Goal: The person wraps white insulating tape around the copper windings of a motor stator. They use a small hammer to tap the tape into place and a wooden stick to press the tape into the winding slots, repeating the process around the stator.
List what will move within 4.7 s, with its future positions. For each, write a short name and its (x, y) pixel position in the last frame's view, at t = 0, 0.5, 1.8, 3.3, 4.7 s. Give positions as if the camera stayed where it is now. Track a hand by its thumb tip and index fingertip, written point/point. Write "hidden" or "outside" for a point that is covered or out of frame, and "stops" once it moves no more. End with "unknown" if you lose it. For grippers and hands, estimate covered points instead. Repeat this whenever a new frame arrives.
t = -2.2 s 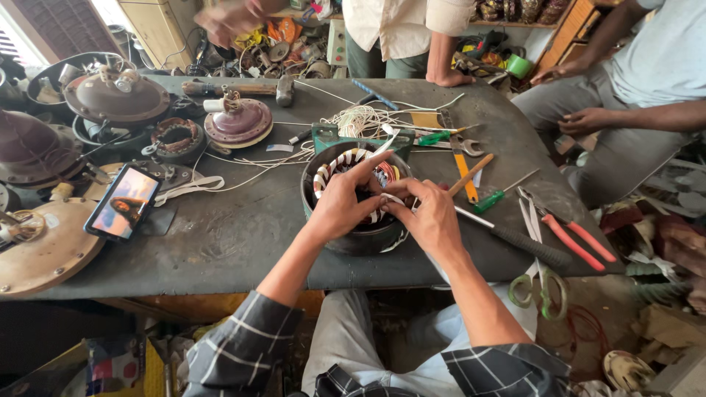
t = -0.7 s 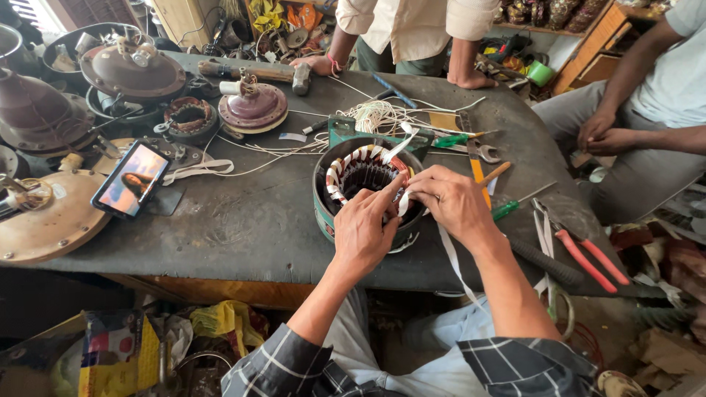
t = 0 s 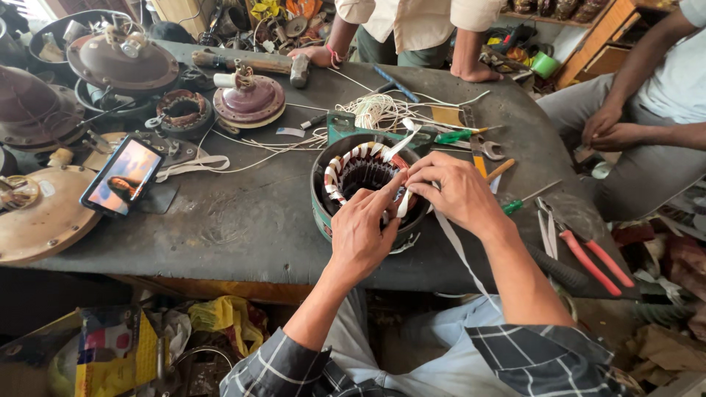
white insulating tape strip: (448, 229) (446, 223) (463, 276) (444, 229) (409, 197)
left hand: (394, 220)/(405, 167) (392, 220)/(402, 164) (399, 228)/(399, 169) (405, 234)/(414, 179) (391, 229)/(391, 180)
right hand: (412, 189)/(411, 181) (413, 177)/(412, 169) (418, 222)/(401, 202) (427, 225)/(433, 199) (400, 195)/(395, 174)

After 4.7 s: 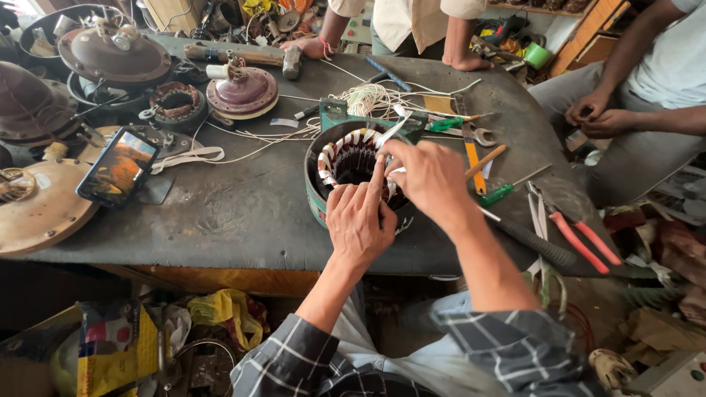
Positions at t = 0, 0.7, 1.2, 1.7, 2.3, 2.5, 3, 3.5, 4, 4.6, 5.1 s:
white insulating tape strip: (397, 172) (377, 172) (438, 221) (446, 223) (510, 290) (489, 304) (472, 313) (473, 301) (462, 288) (412, 265) (397, 249)
left hand: (381, 202)/(378, 153) (352, 185)/(355, 135) (372, 188)/(368, 132) (380, 203)/(388, 157) (378, 216)/(387, 184) (374, 224)/(378, 202) (369, 231)/(377, 220) (386, 220)/(383, 196) (379, 208)/(376, 191) (397, 231)/(389, 195) (383, 211)/(382, 201)
right hand: (389, 171)/(383, 151) (371, 165)/(364, 153) (377, 170)/(374, 152) (467, 245)/(461, 212) (705, 393)/outside outside/(701, 386) (655, 389)/(642, 373) (650, 396)/(639, 373) (583, 303)/(584, 297) (411, 230)/(417, 213) (406, 211)/(396, 197)

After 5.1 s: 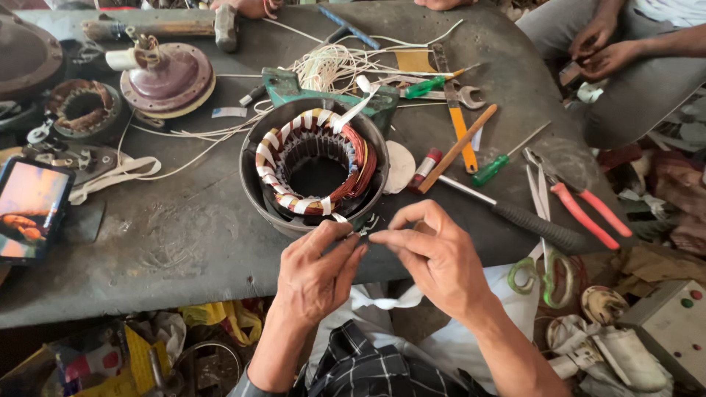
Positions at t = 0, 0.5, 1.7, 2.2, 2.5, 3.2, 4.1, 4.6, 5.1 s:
white insulating tape strip: (384, 302) (369, 280) (371, 235) (373, 231) (373, 229) (370, 233) (372, 216) (374, 217) (389, 232)
left hand: (362, 251)/(358, 238) (351, 231)/(350, 226) (317, 237)/(326, 234) (333, 224)/(318, 195) (331, 214)/(304, 168) (333, 214)/(299, 162) (358, 206)/(326, 142) (345, 210)/(330, 145) (338, 224)/(288, 165)
right hand: (391, 247)/(375, 234) (364, 226)/(362, 214) (342, 173)/(336, 184) (343, 168)/(335, 183) (347, 171)/(337, 183) (331, 167)/(335, 176) (327, 176)/(323, 178) (337, 161)/(346, 161) (339, 214)/(335, 199)

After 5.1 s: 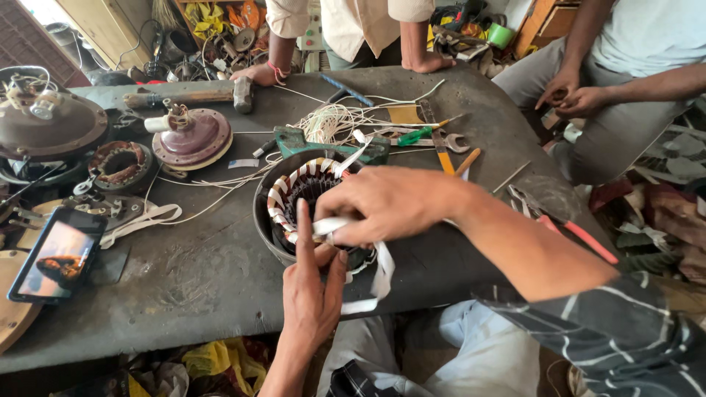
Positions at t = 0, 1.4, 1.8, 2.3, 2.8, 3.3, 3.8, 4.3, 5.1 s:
white insulating tape strip: (383, 259) (373, 267) (441, 298) (394, 301) (405, 320) (385, 297) (378, 287) (369, 283) (367, 275)
left hand: (339, 256)/(295, 205) (317, 247)/(271, 206) (323, 244)/(282, 197) (338, 242)/(320, 188) (339, 236)/(323, 182) (340, 258)/(325, 205) (337, 252)/(319, 205) (343, 259)/(312, 211) (346, 258)/(317, 201)
right hand: (339, 243)/(335, 232) (446, 308)/(445, 308) (593, 366)/(594, 359) (457, 315)/(454, 287) (343, 245)/(354, 234) (347, 249)/(351, 233) (352, 237)/(360, 214) (328, 219)/(334, 207) (330, 204)/(327, 197)

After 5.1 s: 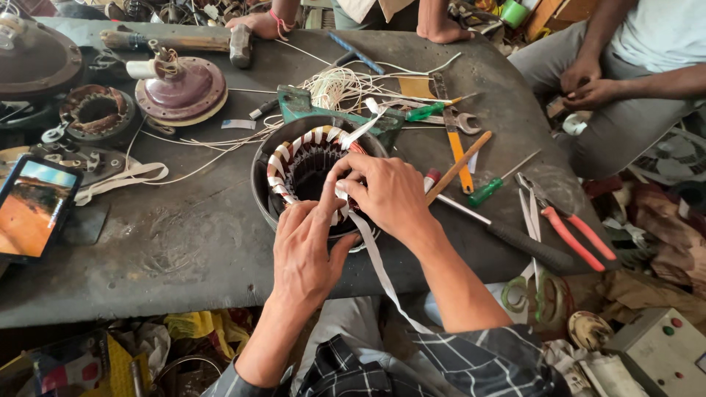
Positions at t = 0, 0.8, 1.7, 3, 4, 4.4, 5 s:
white insulating tape strip: (375, 259) (379, 258) (396, 246) (389, 197) (382, 227) (392, 214) (399, 201)
motor stator with copper windings in green housing: (320, 179) (323, 179) (327, 177) (331, 168) (331, 172) (334, 166) (339, 164)
left hand: (353, 240)/(329, 177) (355, 233)/(335, 166) (366, 231)/(340, 167) (369, 210)/(344, 158) (375, 215)/(349, 164) stops
right hand: (340, 181)/(337, 172) (377, 239)/(365, 248) (408, 227)/(399, 216) (405, 208)/(402, 197) (387, 227)/(384, 227) (396, 219)/(397, 222) (411, 208)/(406, 225)

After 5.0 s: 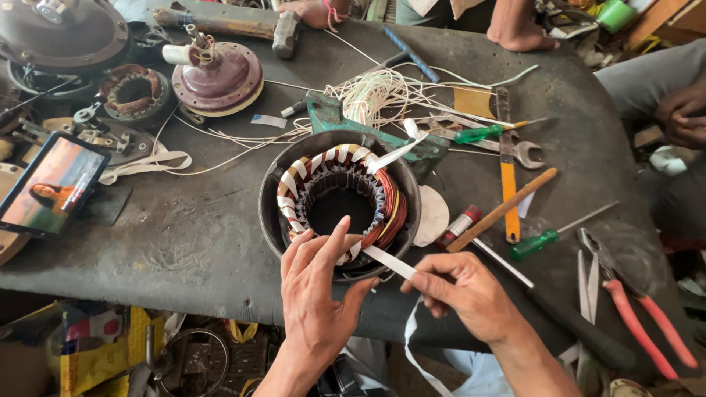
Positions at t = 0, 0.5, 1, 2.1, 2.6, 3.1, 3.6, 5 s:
white insulating tape strip: (403, 269) (412, 259) (404, 257) (378, 304) (383, 310) (374, 341) (384, 365) (347, 269)
small hammer with red-tipped head and black grip: (531, 286) (531, 286) (531, 286) (531, 286) (531, 286) (531, 286) (531, 286) (465, 219)
left hand: (372, 280)/(343, 219) (382, 266)/(350, 212) (367, 263)/(337, 212) (296, 214)/(202, 153) (276, 223)/(237, 138) (313, 257)/(229, 201) (361, 302)/(357, 281) (358, 289)/(366, 290)
right hand: (418, 277)/(410, 293) (428, 276)/(424, 292) (438, 273)/(426, 269) (345, 222)/(349, 218) (342, 221)/(346, 218) (360, 235)/(357, 232) (391, 311)/(384, 296) (442, 234)/(401, 194)

